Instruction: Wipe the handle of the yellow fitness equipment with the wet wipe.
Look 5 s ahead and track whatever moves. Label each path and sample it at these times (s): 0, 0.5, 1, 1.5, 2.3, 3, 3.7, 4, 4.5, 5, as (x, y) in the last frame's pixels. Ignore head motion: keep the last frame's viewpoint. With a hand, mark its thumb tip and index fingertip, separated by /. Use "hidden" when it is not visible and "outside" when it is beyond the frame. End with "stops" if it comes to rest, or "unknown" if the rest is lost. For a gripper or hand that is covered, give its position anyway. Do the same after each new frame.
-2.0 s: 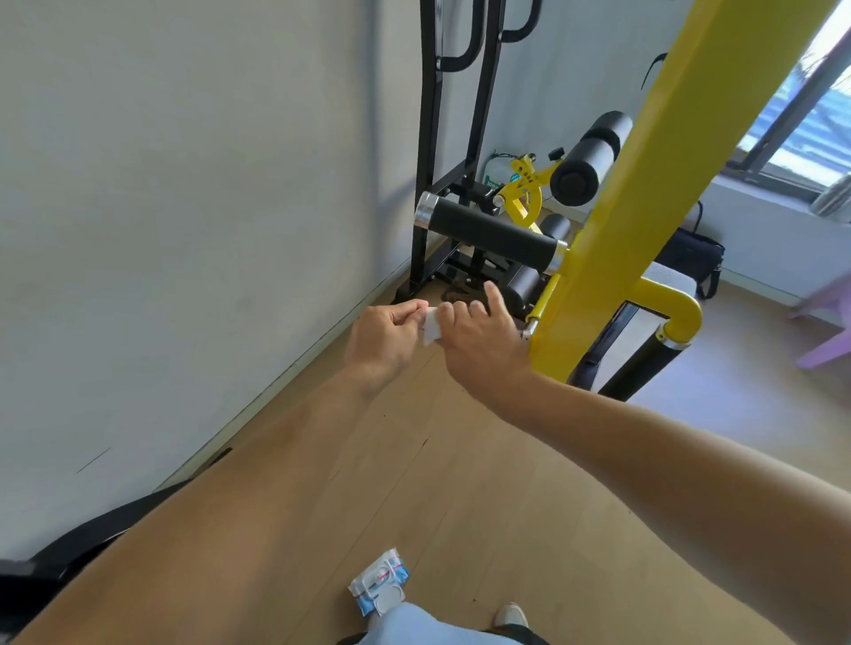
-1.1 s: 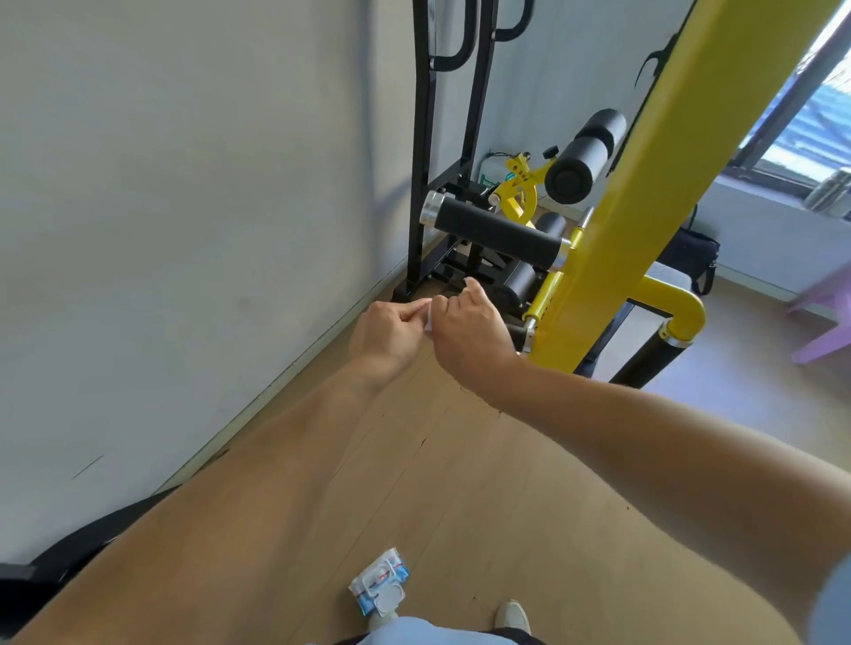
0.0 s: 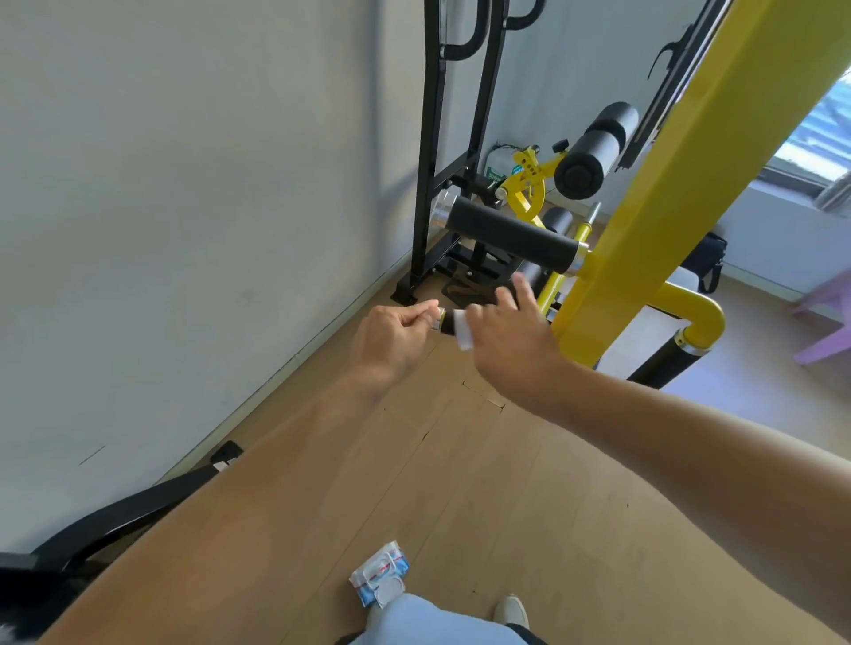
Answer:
white wet wipe: (463, 330) (425, 319) (481, 396) outside hidden hidden hidden hidden hidden hidden
left hand: (435, 303)/(434, 299) (428, 307)/(426, 303) (434, 346)/(438, 341) outside unknown
right hand: (482, 343)/(483, 318) (445, 327)/(446, 306) (501, 391)/(481, 368) outside unknown

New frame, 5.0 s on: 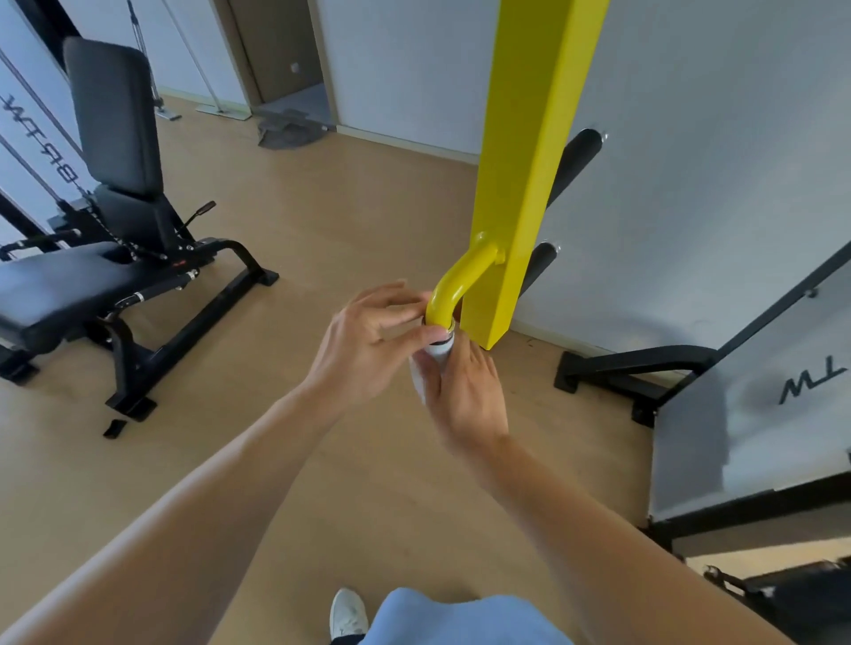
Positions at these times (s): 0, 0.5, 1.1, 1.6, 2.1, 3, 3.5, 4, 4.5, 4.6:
white wet wipe: (431, 359) (430, 370) (430, 384) (426, 379) (415, 368) (425, 374) (351, 373) (338, 238) (478, 138) (481, 64)
left hand: (439, 328)/(445, 309) (437, 325)/(444, 307) (439, 326)/(444, 308) (437, 323)/(443, 303) (435, 323)/(439, 304) (442, 330)/(445, 308) (348, 292)/(352, 276) (320, 241)/(318, 252) (468, 131)/(470, 159) (502, 135)/(508, 161)
right hand: (424, 350)/(436, 350) (417, 363)/(439, 360) (397, 379)/(440, 333) (437, 352)/(436, 325) (424, 337)/(436, 324) (422, 344)/(435, 337) (348, 351)/(348, 370) (356, 217)/(344, 229) (476, 118)/(471, 119) (480, 65)/(483, 66)

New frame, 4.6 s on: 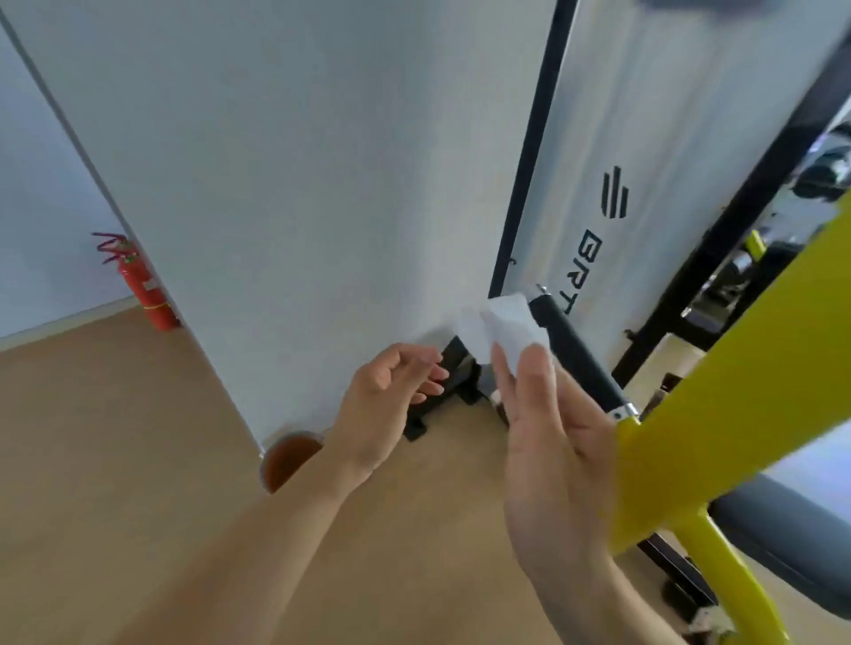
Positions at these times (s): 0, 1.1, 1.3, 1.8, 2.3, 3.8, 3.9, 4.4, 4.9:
white wet wipe: (503, 332) (590, 368) (575, 341) (573, 347) (591, 374) (517, 395) (515, 396) (519, 422) (530, 431)
left hand: (434, 351)/(443, 366) (538, 293)/(555, 295) (539, 289)/(555, 293) (536, 286)/(552, 288) (537, 287)/(557, 292) (487, 377)/(496, 377) (489, 374)/(494, 385) (512, 390)/(528, 383) (511, 385)/(525, 388)
right hand: (537, 342)/(484, 327) (583, 376)/(618, 377) (564, 347)/(602, 355) (580, 345)/(600, 360) (592, 378)/(626, 387) (516, 371)/(524, 382) (518, 390)/(519, 382) (505, 424)/(529, 405) (534, 438)/(560, 437)

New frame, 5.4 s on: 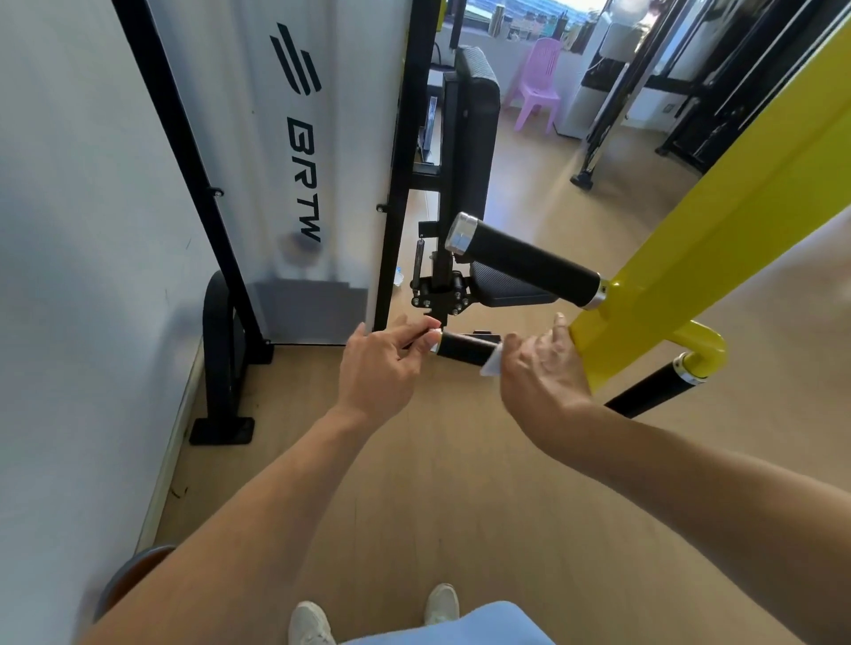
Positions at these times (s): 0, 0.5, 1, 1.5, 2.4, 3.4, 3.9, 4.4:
white wet wipe: (493, 360) (501, 367) (497, 368) (455, 339) (477, 365) (476, 368) (475, 369) (494, 441)
left hand: (432, 329)/(436, 318) (435, 331)/(436, 321) (437, 337)/(438, 327) (426, 331)/(428, 320) (433, 342)/(436, 336) (434, 344)/(435, 335) (438, 341)/(442, 334) (438, 344)/(433, 331)
right hand: (515, 360)/(521, 344) (531, 366)/(539, 350) (523, 373)/(524, 347) (469, 342)/(459, 335) (472, 369)/(489, 355) (509, 369)/(522, 360) (497, 362)/(507, 355) (534, 413)/(510, 401)

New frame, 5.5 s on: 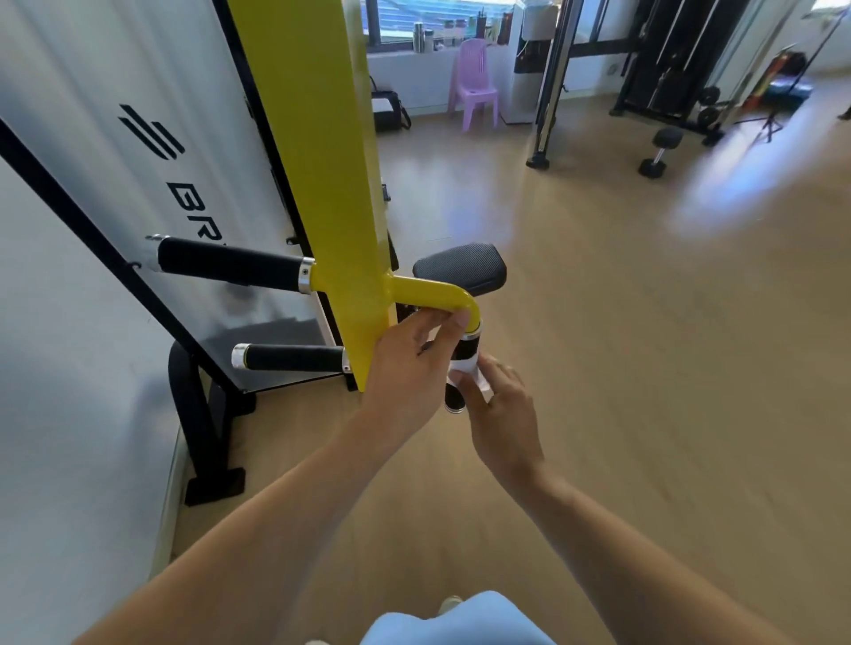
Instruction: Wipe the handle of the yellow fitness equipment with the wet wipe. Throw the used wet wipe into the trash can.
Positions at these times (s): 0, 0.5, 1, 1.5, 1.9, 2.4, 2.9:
white wet wipe: (464, 370) (455, 354) (453, 394) (259, 516) outside outside outside
left hand: (465, 312)/(469, 313) (428, 351)/(428, 315) (416, 375)/(407, 344) (229, 512)/(233, 506) outside outside outside
right hand: (459, 370)/(457, 349) (450, 348)/(451, 339) (445, 386)/(458, 392) (251, 511)/(259, 520) outside outside outside

